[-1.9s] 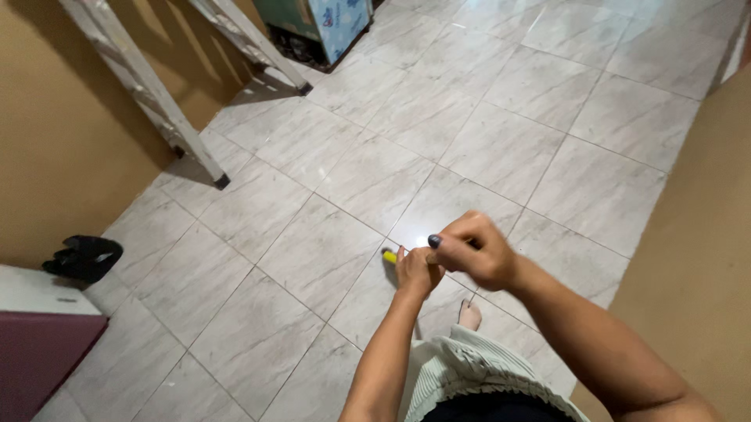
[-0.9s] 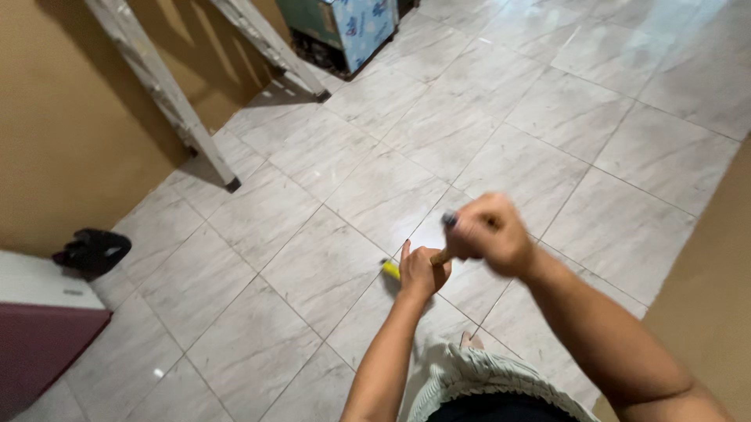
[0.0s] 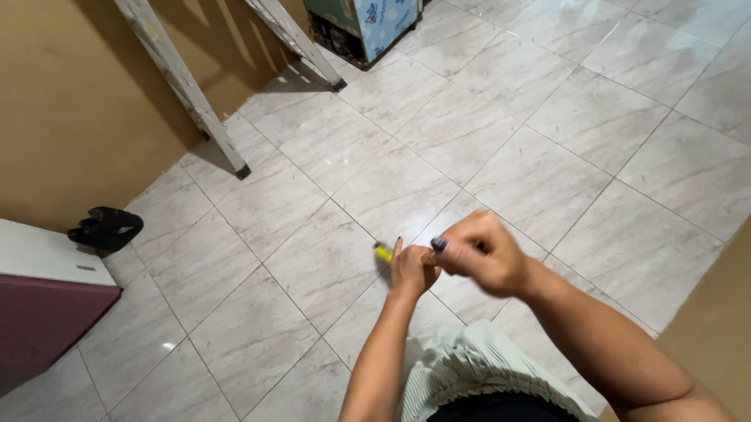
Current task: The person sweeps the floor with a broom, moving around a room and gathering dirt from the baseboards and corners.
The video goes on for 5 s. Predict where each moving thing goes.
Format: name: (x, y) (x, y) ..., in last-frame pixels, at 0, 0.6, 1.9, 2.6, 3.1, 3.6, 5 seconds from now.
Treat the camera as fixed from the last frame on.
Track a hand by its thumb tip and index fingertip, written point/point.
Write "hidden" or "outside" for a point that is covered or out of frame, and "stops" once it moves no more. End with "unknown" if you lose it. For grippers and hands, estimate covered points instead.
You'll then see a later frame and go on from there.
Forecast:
broom with yellow head and patterned handle: (429, 259) (368, 234) (317, 192) (309, 182) (317, 177) (346, 106) (320, 70)
left hand: (435, 261)/(432, 267) (406, 248)/(403, 246) (335, 210)/(333, 218) (347, 202)/(345, 203) (332, 196)/(333, 203) (363, 139)/(360, 148) (360, 107)/(362, 111)
right hand: (443, 245)/(465, 275) (363, 233)/(377, 255) (317, 128)/(332, 158) (262, 144)/(277, 169) (305, 122)/(317, 144) (342, 17)/(357, 47) (320, 23)/(324, 40)

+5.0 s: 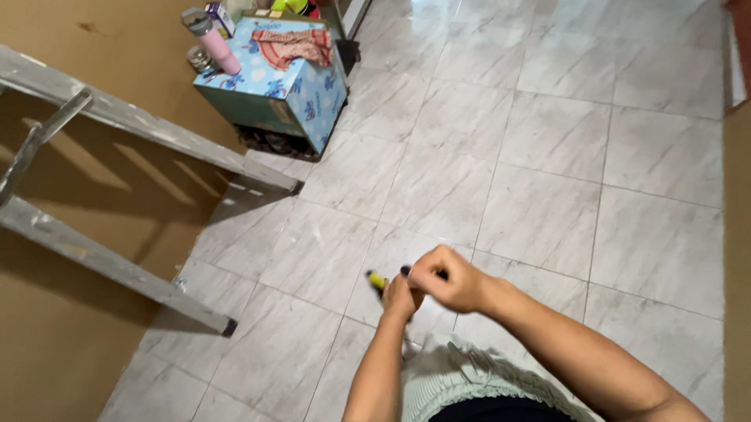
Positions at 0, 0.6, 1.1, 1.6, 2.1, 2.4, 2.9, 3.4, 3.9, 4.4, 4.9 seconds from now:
broom with yellow head and patterned handle: (381, 284) (347, 293) (322, 256) (306, 296) (299, 265) (270, 277) (277, 196) (251, 221) (216, 185) (184, 212) (147, 180)
left hand: (422, 283)/(422, 283) (353, 300)/(351, 307) (374, 268)/(372, 270) (321, 302)/(319, 309) (330, 268)/(333, 274) (287, 285)/(288, 291) (335, 214)/(335, 216) (267, 233)/(270, 240) (258, 200)/(261, 205) (221, 222)/(225, 226) (180, 198)/(186, 207)
right hand: (413, 274)/(425, 292) (358, 235)/(381, 258) (270, 291)/(291, 305) (304, 240)/(324, 261) (255, 240)/(276, 267) (262, 223)/(284, 242) (243, 178)/(255, 197) (241, 165)/(260, 179) (147, 128)/(166, 147) (136, 173)/(147, 191) (113, 125)/(122, 145)

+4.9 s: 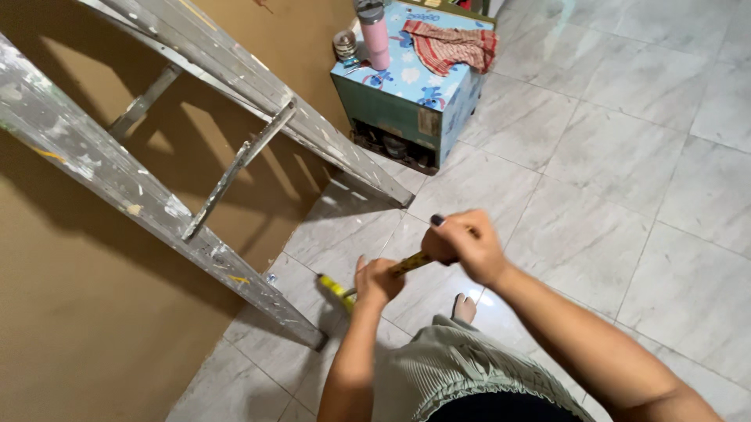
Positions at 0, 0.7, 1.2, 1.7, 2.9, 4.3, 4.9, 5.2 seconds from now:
broom with yellow head and patterned handle: (402, 266) (406, 185) (367, 187) (326, 175) (368, 173) (488, 131) (512, 107) (532, 51)
left hand: (399, 269)/(400, 280) (413, 203)/(409, 213) (378, 202)/(375, 207) (332, 188)/(328, 190) (373, 189)/(374, 189) (477, 162)/(465, 168) (538, 148)/(527, 156) (521, 89)/(515, 97)
right hand: (441, 223)/(447, 254) (435, 105)/(443, 140) (364, 159)/(386, 173) (327, 140)/(338, 160) (369, 146)/(368, 168) (557, 48)/(571, 84) (589, 57)/(585, 84) outside

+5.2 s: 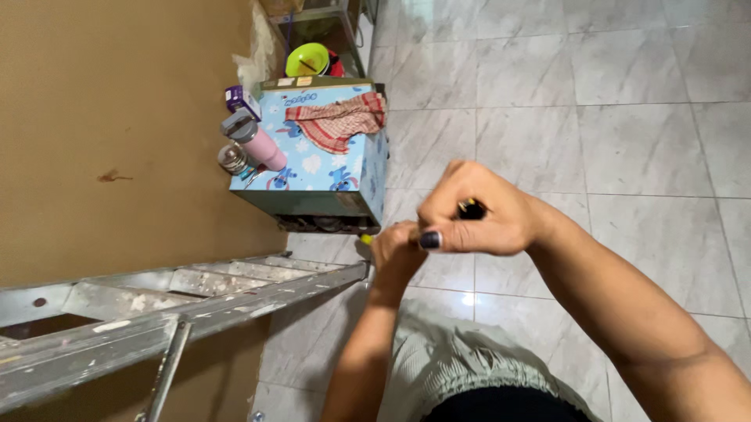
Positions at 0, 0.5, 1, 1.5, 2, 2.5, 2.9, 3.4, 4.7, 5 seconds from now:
broom with yellow head and patterned handle: (415, 238) (238, 189) (294, 184) (279, 155) (300, 193) (304, 179) (351, 199) (404, 197) (411, 135) (423, 140)
left hand: (422, 231)/(420, 240) (293, 180)/(293, 188) (315, 200)/(308, 189) (302, 175)/(302, 173) (316, 208)/(316, 211) (344, 195)/(343, 185) (377, 188)/(376, 190) (416, 208)/(416, 197) (432, 162)/(420, 160) (433, 173)/(430, 171)
right hand: (430, 237)/(470, 234) (240, 137)/(255, 164) (254, 165)/(269, 175) (228, 99)/(247, 124) (283, 151)/(296, 170) (287, 162)/(302, 178) (326, 120)/(330, 143) (382, 173)/(382, 193) (390, 62)/(412, 84) (396, 108)/(405, 129)

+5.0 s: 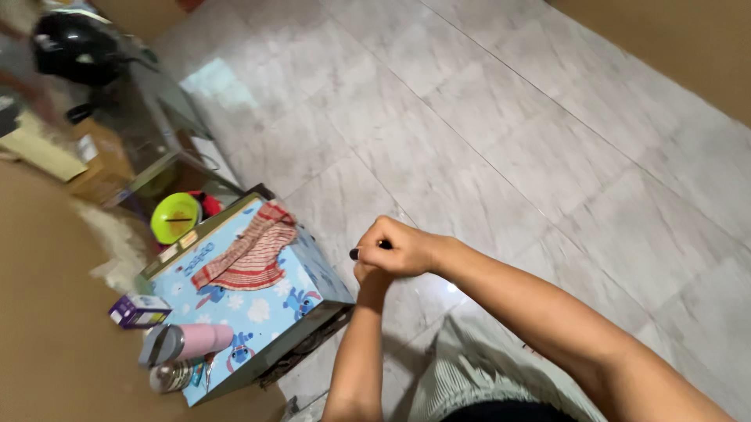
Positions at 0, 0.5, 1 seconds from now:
broom with yellow head and patterned handle: (384, 245) (509, 253) (624, 387)
left hand: (401, 255)/(395, 254) (496, 248)/(487, 250) (623, 344)/(632, 323)
right hand: (363, 257)/(385, 268) (630, 244)/(601, 272) (718, 327)/(702, 357)

